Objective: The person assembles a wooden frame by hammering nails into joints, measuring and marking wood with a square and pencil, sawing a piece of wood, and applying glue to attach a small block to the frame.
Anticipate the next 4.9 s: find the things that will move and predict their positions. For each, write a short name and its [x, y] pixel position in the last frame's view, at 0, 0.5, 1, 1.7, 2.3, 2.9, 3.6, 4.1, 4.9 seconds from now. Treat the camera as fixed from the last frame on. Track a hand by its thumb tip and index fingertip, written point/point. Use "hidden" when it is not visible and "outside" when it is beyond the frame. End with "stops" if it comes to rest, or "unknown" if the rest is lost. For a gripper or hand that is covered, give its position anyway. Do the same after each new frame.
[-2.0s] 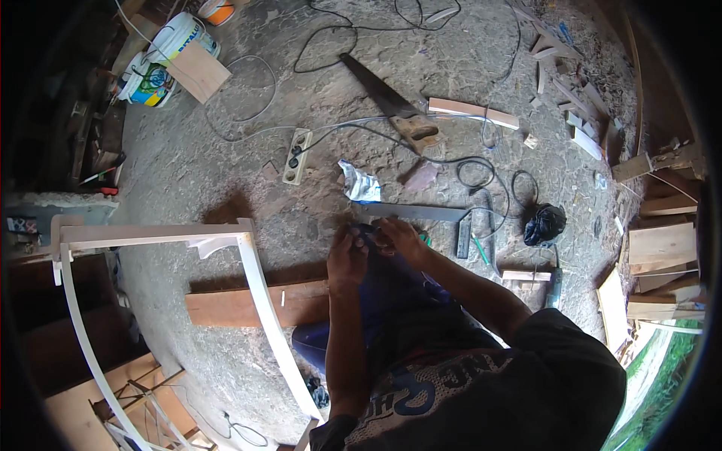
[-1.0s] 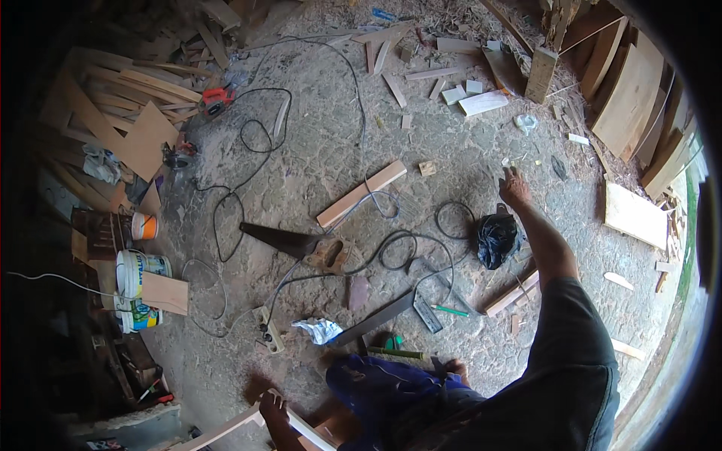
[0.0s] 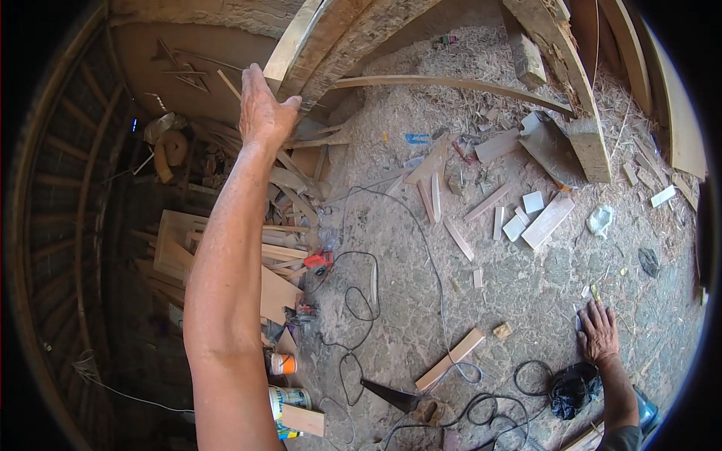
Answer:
curved pale wooden plank: [293, 39] [297, 30] [217, 163] outside outside outside outside hidden outside
left hand: [297, 95]/[255, 65] [278, 99]/[261, 91] [170, 278]/[176, 266] outside unknown
right hand: [581, 337]/[585, 312] [578, 338]/[583, 314] [583, 335]/[587, 308] [469, 391]/[469, 371] unknown

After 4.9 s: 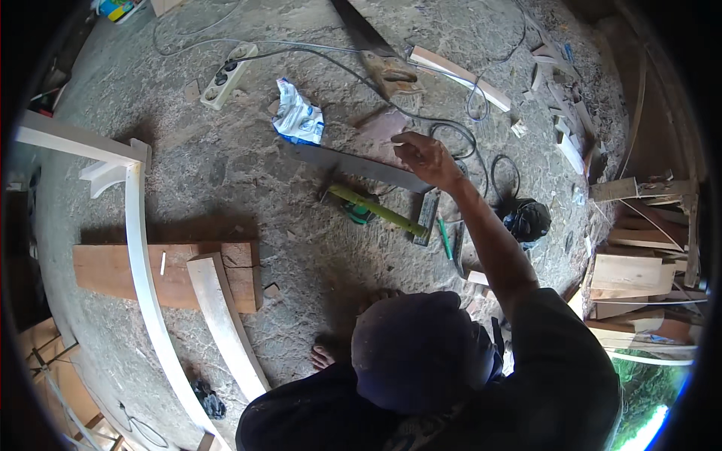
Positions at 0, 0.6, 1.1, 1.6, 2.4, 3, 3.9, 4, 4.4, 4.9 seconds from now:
curved pale wooden plank: [229, 333] [224, 313] [249, 361] [241, 368] [242, 361] [240, 360] [242, 367] [255, 353] [246, 337] [244, 350]
metal try square: [384, 173] [384, 173] [411, 140] [215, 280] [203, 279] [202, 277] [198, 277] [203, 283] [198, 299] [187, 294]
green pencil: [446, 239] hidden hidden [276, 261] [260, 271] [262, 271] [260, 268] [265, 269] [264, 281] [244, 282]
left hand: [253, 391]/[254, 392] [241, 314]/[202, 310] [263, 322]/[225, 314] [277, 314]/[219, 288] [279, 309]/[241, 277] [279, 307]/[243, 278] [263, 310]/[225, 287] [252, 319]/[222, 305] [260, 331]/[230, 326] [269, 308]/[228, 285]
right hand: [400, 153]/[397, 144] [453, 194]/[455, 186] [486, 148]/[479, 140] [271, 266]/[268, 248] [256, 275]/[246, 257] [256, 279]/[247, 257] [257, 278]/[248, 259] [262, 280]/[252, 262] [262, 291]/[249, 268] [240, 287]/[229, 264]

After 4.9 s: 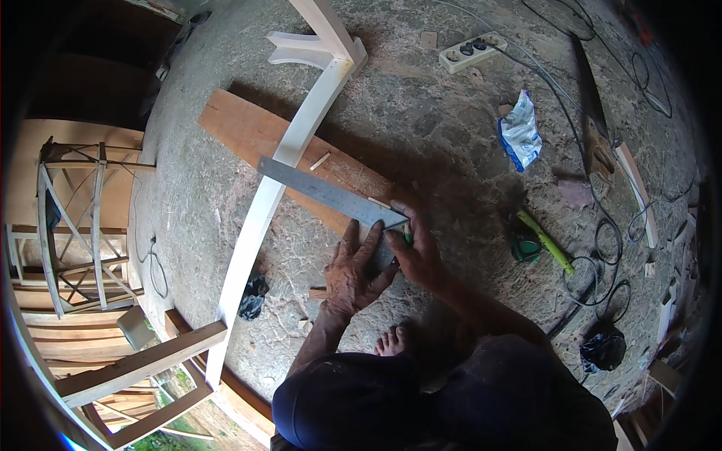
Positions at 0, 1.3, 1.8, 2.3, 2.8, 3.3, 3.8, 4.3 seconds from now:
curved pale wooden plank: [344, 288] [334, 304] [129, 338] [87, 288] [110, 273] [93, 224] [100, 234] [73, 238]
metal try square: [350, 205] [479, 182] [415, 155] stops
green pencil: [408, 235] hidden [334, 271] [251, 247] [194, 228] hidden hidden hidden
left hand: [396, 269]/[376, 223] [343, 328]/[314, 303] [210, 328]/[200, 304] unknown
right hand: [391, 234]/[392, 207] [502, 242]/[507, 225] [324, 289]/[297, 221] [219, 276]/[193, 230] [197, 269]/[164, 205] [191, 247]/[168, 190] [192, 254]/[166, 209] [195, 252]/[170, 210]

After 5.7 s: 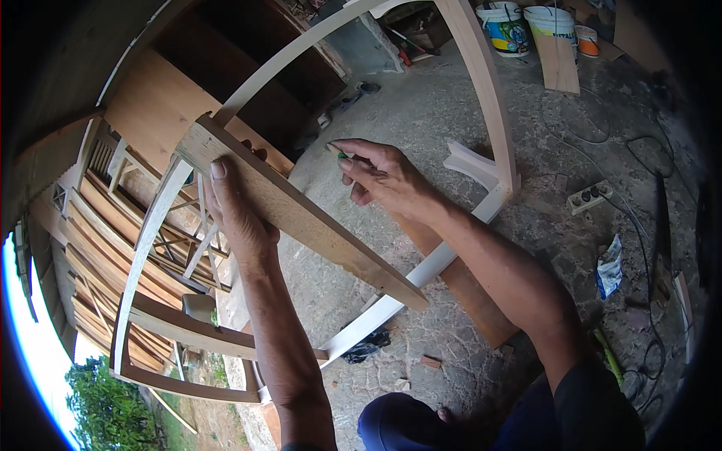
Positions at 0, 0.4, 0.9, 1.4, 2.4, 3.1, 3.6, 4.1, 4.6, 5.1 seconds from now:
curved pale wooden plank: [296, 214] [284, 204] [284, 198] [285, 199] [314, 197] [448, 350] [455, 353] [449, 357] [424, 380] [432, 369]
metal try square: [551, 272] [551, 272] [551, 272] [551, 272] hidden [561, 316] [558, 314] [566, 311] [518, 294] [488, 319]
green pencil: [341, 154] [255, 146] hidden hidden [525, 230] hidden hidden hidden hidden hidden
left hand: [215, 165]/[231, 148] [214, 180]/[230, 160] [217, 188]/[235, 166] [219, 187]/[235, 167] [326, 217]/[292, 180] [456, 327]/[459, 330] [467, 335]/[457, 321] [469, 339]/[469, 324] [501, 335]/[508, 308] [470, 331]/[455, 306]
right hand: [345, 169]/[336, 159] [265, 145]/[262, 138] [250, 153]/[238, 146] [251, 153]/[240, 145] [521, 240]/[526, 236] [562, 361]/[581, 342] [555, 357]/[572, 345] [572, 352]/[571, 347] [531, 329]/[539, 309] [520, 353]/[527, 333]

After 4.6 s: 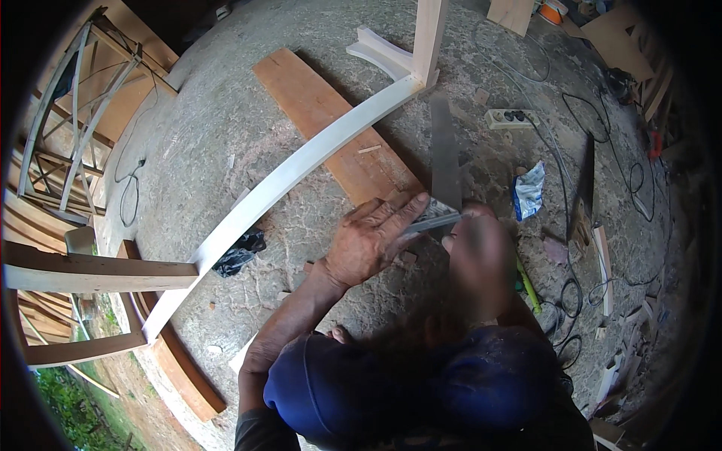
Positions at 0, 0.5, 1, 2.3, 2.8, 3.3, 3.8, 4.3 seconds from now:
curved pale wooden plank: [310, 299] [318, 282] [324, 276] [322, 276] [320, 279] [319, 282] [320, 281] [339, 289]
metal try square: [446, 175] [386, 214] [394, 222] [391, 218] [389, 219] [391, 225] [385, 234] [424, 208]
green pencil: hidden hidden [464, 228] [425, 221] [417, 212] [443, 267] [435, 274] [463, 261]
left hand: [407, 238]/[417, 202] [361, 233]/[340, 202] [370, 253]/[351, 209] [371, 253]/[353, 209] [372, 255]/[353, 209] [372, 254]/[350, 208] [368, 246]/[320, 209] [378, 282]/[351, 239]
right hand: [451, 231]/[460, 207] [426, 264]/[432, 240] [465, 213]/[458, 198] [409, 216]/[408, 209] [401, 210]/[399, 204] [430, 263]/[431, 256] [420, 271]/[422, 263] [448, 255]/[449, 247]

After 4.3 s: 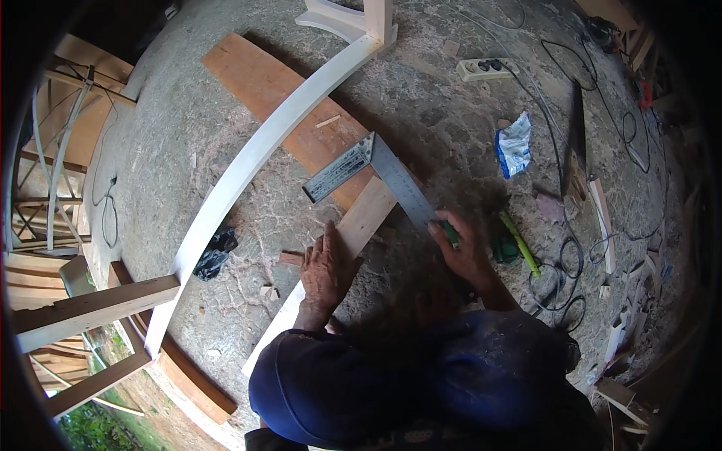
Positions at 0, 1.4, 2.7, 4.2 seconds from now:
curved pale wooden plank: [319, 276] [326, 256] [316, 265] [341, 240]
metal try square: [395, 180] [371, 219] [378, 215] [429, 178]
green pencil: [449, 232] [435, 246] [419, 208] hidden
left hand: [360, 263]/[325, 220] [366, 243]/[331, 197] [371, 243]/[339, 197] [359, 251]/[336, 200]
right hand: [432, 227]/[433, 218] [419, 246]/[419, 237] [400, 202]/[396, 196] [455, 226]/[461, 206]

